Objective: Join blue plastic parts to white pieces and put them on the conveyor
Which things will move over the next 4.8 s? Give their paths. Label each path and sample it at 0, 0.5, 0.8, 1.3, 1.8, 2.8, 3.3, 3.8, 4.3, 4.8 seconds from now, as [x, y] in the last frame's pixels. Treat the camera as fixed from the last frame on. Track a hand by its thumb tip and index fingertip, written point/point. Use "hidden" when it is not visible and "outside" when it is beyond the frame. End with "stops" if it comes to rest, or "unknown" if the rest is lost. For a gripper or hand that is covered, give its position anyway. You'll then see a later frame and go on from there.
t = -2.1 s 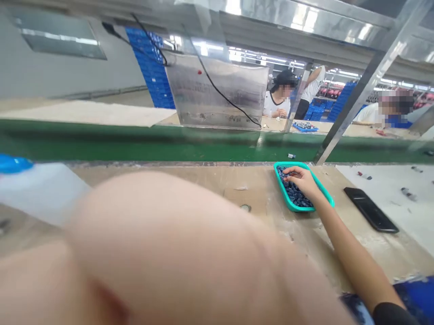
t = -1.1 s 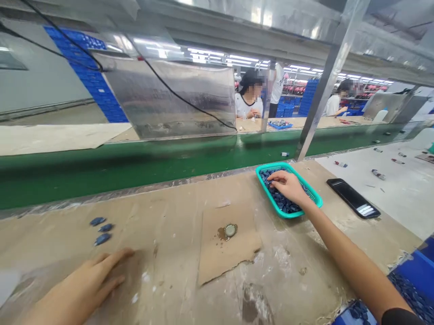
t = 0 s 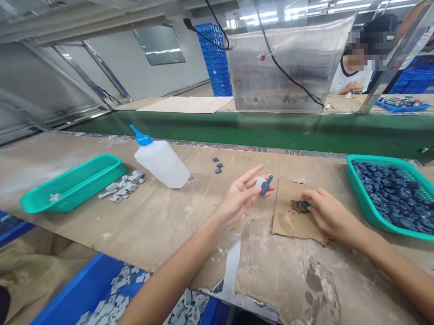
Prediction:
white and blue plastic piece: [263, 186] [269, 191] [272, 196] [281, 207] [280, 203] [280, 143] [279, 131] stops
small blue plastic cap: [304, 206] [306, 201] [312, 191] [293, 205] [289, 209] hidden hidden hidden hidden hidden
white and blue plastic piece: hidden hidden hidden hidden [207, 126] [207, 126] [207, 126] [244, 145] [276, 161] [287, 191]
left hand: [263, 188]/[264, 169] [273, 199]/[280, 191] [284, 213]/[289, 202] [292, 225]/[290, 220] [291, 221]/[287, 219] [278, 149]/[276, 146] [233, 138]/[226, 125] [232, 134]/[228, 132] [275, 164]/[271, 156] [291, 199]/[294, 185]
right hand: [313, 206]/[302, 203] [313, 203]/[308, 200] [317, 195]/[329, 188] [301, 201]/[318, 191] [294, 221]/[296, 190] [370, 187]/[361, 177] unknown

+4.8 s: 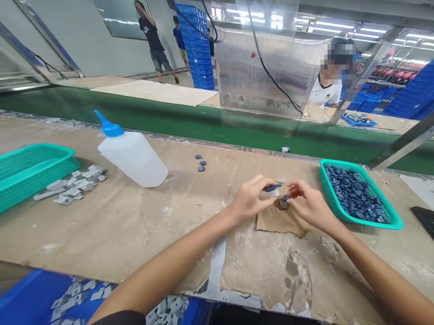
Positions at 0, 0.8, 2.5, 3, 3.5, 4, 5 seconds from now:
white and blue plastic piece: [273, 189] [272, 202] [274, 148] stops
white and blue plastic piece: hidden [137, 127] hidden [219, 132] [269, 184] [267, 193] [274, 204]
left hand: [273, 196]/[276, 184] [277, 204]/[277, 198] [186, 133]/[180, 130] [230, 136]/[230, 135] [271, 188]/[268, 178] [273, 192]/[273, 183] [278, 205]/[273, 198]

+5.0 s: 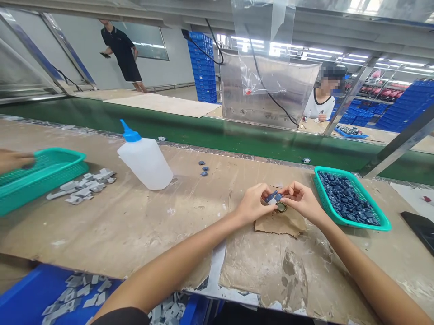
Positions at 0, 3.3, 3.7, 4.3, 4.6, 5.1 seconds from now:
white and blue plastic piece: [271, 199] [323, 158] stops
white and blue plastic piece: [161, 139] hidden [244, 164] [261, 187] stops
small blue plastic cap: hidden hidden hidden [291, 199] [284, 199] [281, 204]
left hand: [276, 207]/[272, 200] [224, 143]/[222, 141] [247, 173]/[246, 164] [266, 189]/[265, 186] [268, 195]/[268, 188] [269, 199]/[267, 193]

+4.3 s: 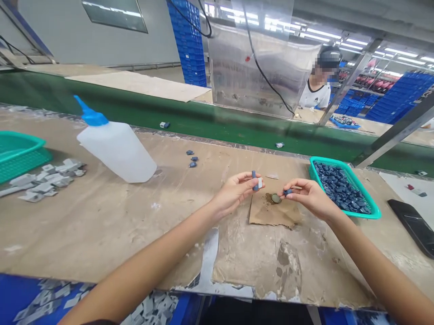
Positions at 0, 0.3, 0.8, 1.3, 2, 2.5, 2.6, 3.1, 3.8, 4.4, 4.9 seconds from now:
white and blue plastic piece: [257, 181] [259, 185] [258, 184] [262, 186] [280, 181] [251, 143] stops
small blue plastic cap: [288, 192] [279, 192] [276, 196] [270, 188] [279, 182] hidden hidden hidden hidden hidden hidden
white and blue plastic piece: [164, 125] [164, 125] [164, 125] [164, 125] [164, 125] [164, 125] [164, 125] [233, 133] [261, 180] [266, 183] [270, 191]
small blue plastic cap: hidden hidden hidden hidden hidden hidden hidden hidden [293, 185] [278, 197] [276, 190]
left hand: [261, 182]/[260, 178] [263, 188]/[263, 181] [264, 192]/[262, 186] [268, 194]/[268, 188] [279, 190]/[279, 182] [247, 141]/[244, 139] [237, 136]/[235, 134] [230, 140]/[228, 136] [256, 183]/[258, 176] [263, 187]/[262, 182] [267, 204]/[267, 191]
right hand: [286, 197]/[285, 192] [280, 194]/[279, 193] [282, 195]/[276, 198] [272, 192]/[281, 179] [279, 185]/[293, 187] [330, 186]/[326, 186] [330, 186]/[326, 188] [327, 184]/[327, 183] [292, 187]/[292, 185] [284, 199]/[277, 200] [280, 191]/[289, 187]

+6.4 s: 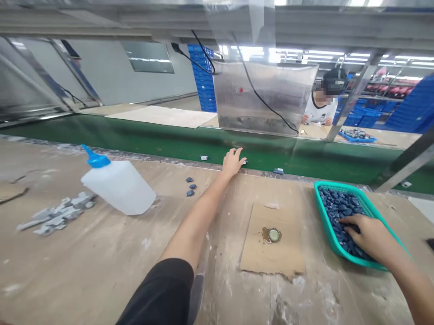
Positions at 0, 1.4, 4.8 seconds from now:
white and blue plastic piece: [244, 162] [258, 175] hidden
white and blue plastic piece: [204, 158] [252, 228] hidden
left hand: [241, 159]/[240, 151] [257, 236]/[256, 220] outside
right hand: [347, 223]/[338, 222] [277, 230]/[281, 224] unknown

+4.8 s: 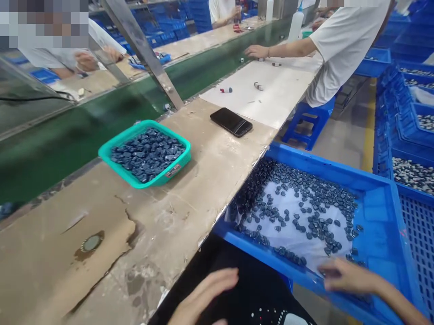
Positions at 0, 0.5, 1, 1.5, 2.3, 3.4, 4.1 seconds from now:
handful of blue plastic caps: hidden hidden hidden [280, 181] [105, 136] hidden hidden
left hand: [235, 299]/[242, 257] [258, 174]/[254, 163] [271, 173]/[267, 167] [288, 179]/[289, 176] [106, 131]/[113, 125] [254, 185]/[254, 176] [255, 200]/[254, 189]
right hand: [326, 263]/[321, 259] [293, 180]/[297, 174] [277, 173]/[280, 169] [281, 174]/[274, 176] [82, 117]/[95, 119] [261, 197]/[259, 196] [274, 191]/[272, 186]

